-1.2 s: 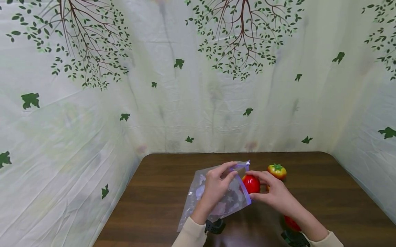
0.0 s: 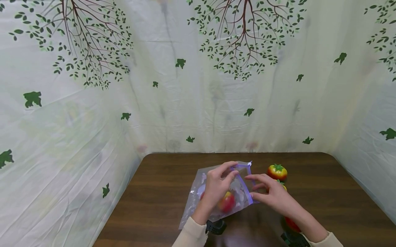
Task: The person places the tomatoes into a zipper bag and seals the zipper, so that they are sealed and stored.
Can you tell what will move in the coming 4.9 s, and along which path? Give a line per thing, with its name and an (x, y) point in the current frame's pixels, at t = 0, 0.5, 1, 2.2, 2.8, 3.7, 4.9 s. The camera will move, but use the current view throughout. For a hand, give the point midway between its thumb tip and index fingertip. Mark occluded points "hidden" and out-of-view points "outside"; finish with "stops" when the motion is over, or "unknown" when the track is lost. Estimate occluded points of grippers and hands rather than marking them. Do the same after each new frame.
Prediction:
right hand: (242, 185) (243, 183) (245, 182) (254, 179) (256, 178) (272, 188) (285, 208)

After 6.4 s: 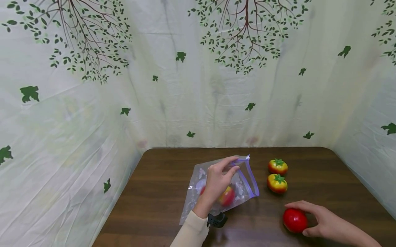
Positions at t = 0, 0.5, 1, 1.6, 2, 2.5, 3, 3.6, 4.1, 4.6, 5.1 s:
red and yellow tomato: (295, 220) (293, 220) (291, 217) (290, 213) (289, 210) (288, 203) (286, 196) (281, 190) (273, 184) (265, 181) (258, 176)
right hand: (288, 218) (286, 218) (284, 215) (282, 210) (282, 208) (280, 202) (280, 195) (273, 189) (264, 184) (256, 180) (249, 175)

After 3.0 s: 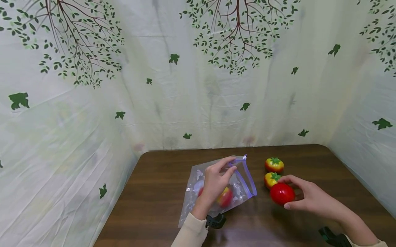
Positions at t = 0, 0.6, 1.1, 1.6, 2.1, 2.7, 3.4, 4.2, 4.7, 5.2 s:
red and yellow tomato: (282, 194) (277, 188) (268, 183) (261, 180) (254, 176) (251, 175) (251, 175) (250, 173) (248, 174) (243, 176)
right hand: (276, 193) (269, 188) (260, 183) (253, 179) (245, 175) (242, 173) (243, 173) (242, 170) (239, 170) (236, 173)

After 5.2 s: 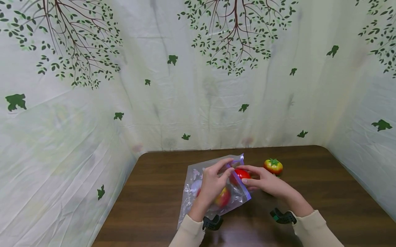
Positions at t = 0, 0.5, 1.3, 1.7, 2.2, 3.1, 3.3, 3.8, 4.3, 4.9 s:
red and yellow tomato: (241, 178) (240, 180) (236, 185) (234, 186) (230, 180) (202, 177) (200, 177) stops
left hand: (228, 165) (228, 166) (230, 167) (232, 168) (231, 168) (225, 164) (223, 163) stops
right hand: (234, 174) (235, 175) (230, 181) (228, 181) (227, 178) (228, 177) (231, 174) (237, 170) (242, 168) (248, 167)

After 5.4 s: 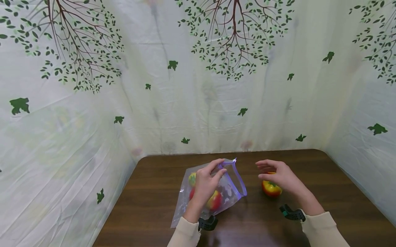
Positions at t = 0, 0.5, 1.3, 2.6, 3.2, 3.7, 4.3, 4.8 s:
yellow-topped tomato with green stem: (272, 187) (272, 187) (272, 187) (266, 185) (264, 184) (264, 182) (266, 180) (265, 176)
right hand: (252, 170) (254, 172) (258, 179) (259, 186) (257, 186) (256, 183) (257, 180) (256, 176)

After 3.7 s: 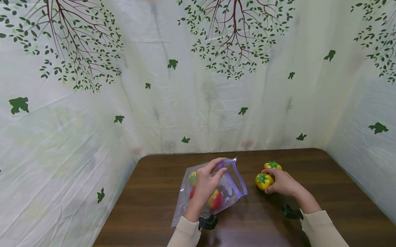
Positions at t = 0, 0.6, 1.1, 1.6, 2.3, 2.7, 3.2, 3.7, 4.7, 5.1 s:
yellow-topped tomato with green stem: (265, 182) (266, 179) (265, 176) (264, 173) (263, 171) (261, 170) (257, 171) (253, 173) (242, 176) (240, 178)
right hand: (257, 183) (258, 179) (257, 175) (257, 173) (256, 171) (254, 171) (251, 172) (247, 173) (236, 176) (234, 177)

